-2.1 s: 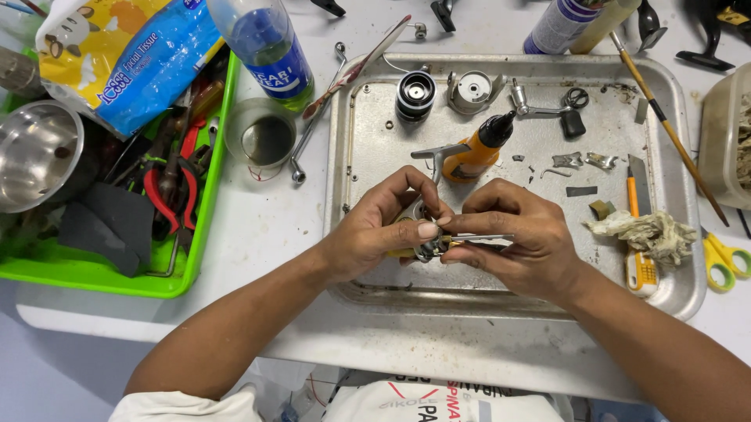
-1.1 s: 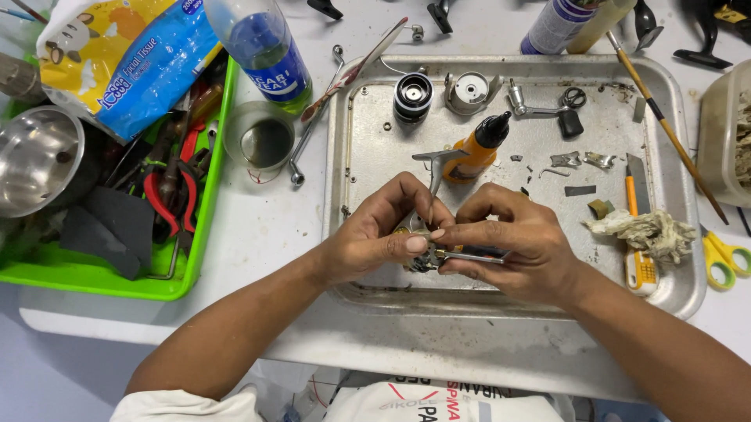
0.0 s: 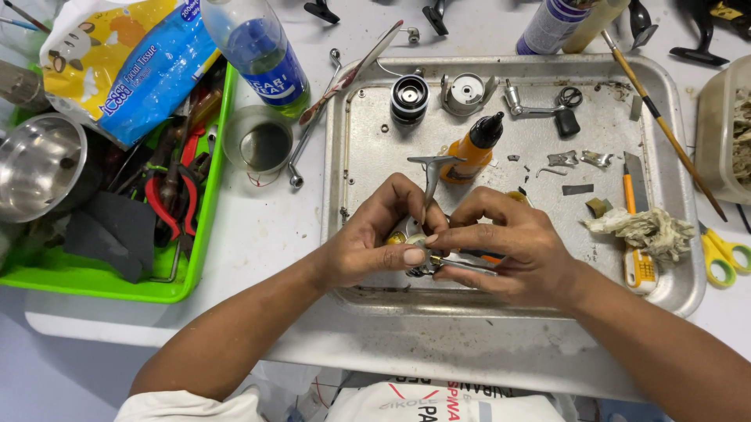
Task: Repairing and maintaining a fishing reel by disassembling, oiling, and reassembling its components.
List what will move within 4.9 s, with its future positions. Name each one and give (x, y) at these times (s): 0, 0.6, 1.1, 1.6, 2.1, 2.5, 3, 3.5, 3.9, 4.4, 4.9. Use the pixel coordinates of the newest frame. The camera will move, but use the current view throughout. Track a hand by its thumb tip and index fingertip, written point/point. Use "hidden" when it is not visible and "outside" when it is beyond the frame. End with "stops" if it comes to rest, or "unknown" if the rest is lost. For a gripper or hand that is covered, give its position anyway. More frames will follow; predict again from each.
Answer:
silver fishing reel body with shaft: (424, 249) (429, 244) (442, 231) (457, 219) (447, 205) (439, 181) (367, 126) (322, 115) (319, 118) (344, 135) (338, 134)
left hand: (418, 259)/(417, 219) (429, 248)/(439, 210) (454, 252)/(448, 206) (467, 236)/(471, 197) (449, 224)/(433, 178) (435, 194)/(430, 150) (358, 136)/(351, 85) (308, 115)/(297, 74) (302, 119)/(294, 78) (331, 138)/(325, 92) (327, 134)/(318, 92)
right hand: (436, 263)/(428, 240) (449, 269)/(437, 241) (475, 257)/(459, 239) (490, 238)/(472, 214) (538, 170)/(543, 142) (578, 126)/(579, 141) (581, 131)/(588, 124) (571, 138)/(582, 125) (557, 145)/(586, 149) (574, 154)/(574, 137) (527, 173)/(553, 172)

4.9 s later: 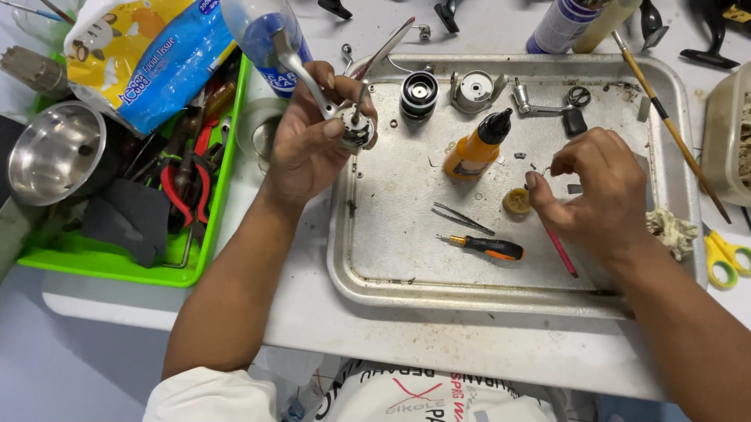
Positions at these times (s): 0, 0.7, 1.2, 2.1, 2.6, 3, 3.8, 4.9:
left hand: (340, 125)/(332, 85) (334, 116)/(326, 81) (336, 117)/(328, 80) (340, 121)/(333, 84) (342, 122)/(335, 88) (349, 124)/(341, 91) (340, 121)/(333, 86) (329, 112)/(321, 78)
right hand: (533, 170)/(560, 169) (363, 215)/(367, 198) (373, 200)/(374, 195) (381, 204)/(385, 192) (383, 203)/(379, 197) (383, 194)/(385, 193) (374, 200)/(357, 197) (390, 185)/(370, 169)

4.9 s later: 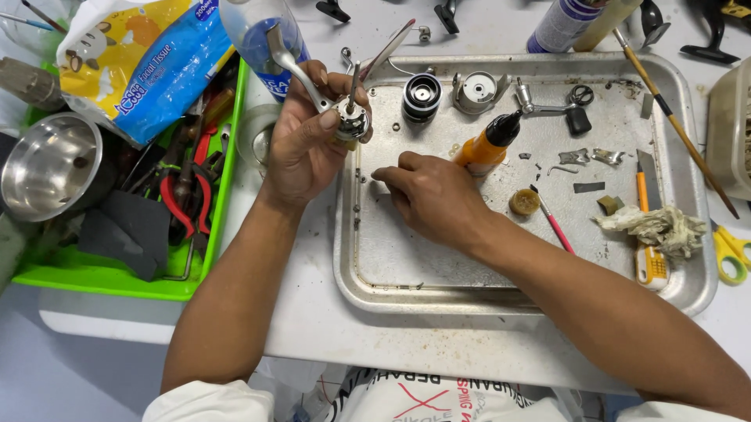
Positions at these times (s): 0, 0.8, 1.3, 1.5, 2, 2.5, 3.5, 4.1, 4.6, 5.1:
silver fishing reel body with shaft: (349, 121) (350, 121) (353, 122) (354, 122) (354, 122) (353, 123) (371, 130) (327, 111) (332, 110) (338, 115)
tiny dark screw: (419, 285) (419, 285) (419, 285) (419, 285) (419, 285) (419, 285) hidden (374, 195) (371, 188) (371, 188)
left hand: (335, 117)/(325, 82) (336, 117)/(327, 83) (340, 119)/(329, 83) (340, 119)/(331, 85) (339, 120)/(330, 86) (339, 118)/(329, 84) (360, 126)/(351, 94) (310, 103)/(299, 73) (317, 105)/(306, 74) (324, 110)/(313, 82)
right hand: (395, 188)/(374, 173) (392, 187)/(371, 176) (371, 185)/(377, 181) (369, 184)/(378, 185) (370, 186)/(375, 187) (382, 188)/(380, 179) (415, 284)/(421, 278) (380, 193)/(383, 191) (386, 195)/(383, 184) (355, 220)/(359, 215)

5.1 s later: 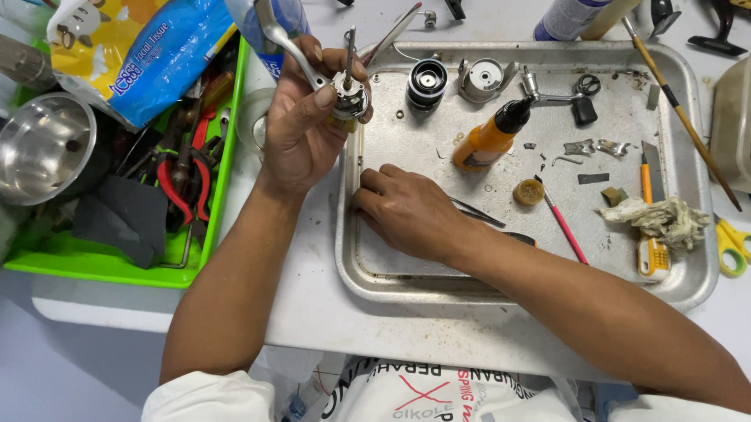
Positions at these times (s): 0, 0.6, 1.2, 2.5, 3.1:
silver fishing reel body with shaft: (345, 98) (367, 116) (442, 199) (450, 218) (443, 193)
left hand: (331, 92)/(319, 63) (354, 112)/(343, 72) (446, 222)/(425, 172) (469, 240)/(461, 192) (460, 221)/(475, 191)
right hand: (358, 209)/(362, 204) (370, 210)/(373, 204) (515, 208)/(511, 196) (487, 224)/(506, 191) (550, 170)/(558, 198)

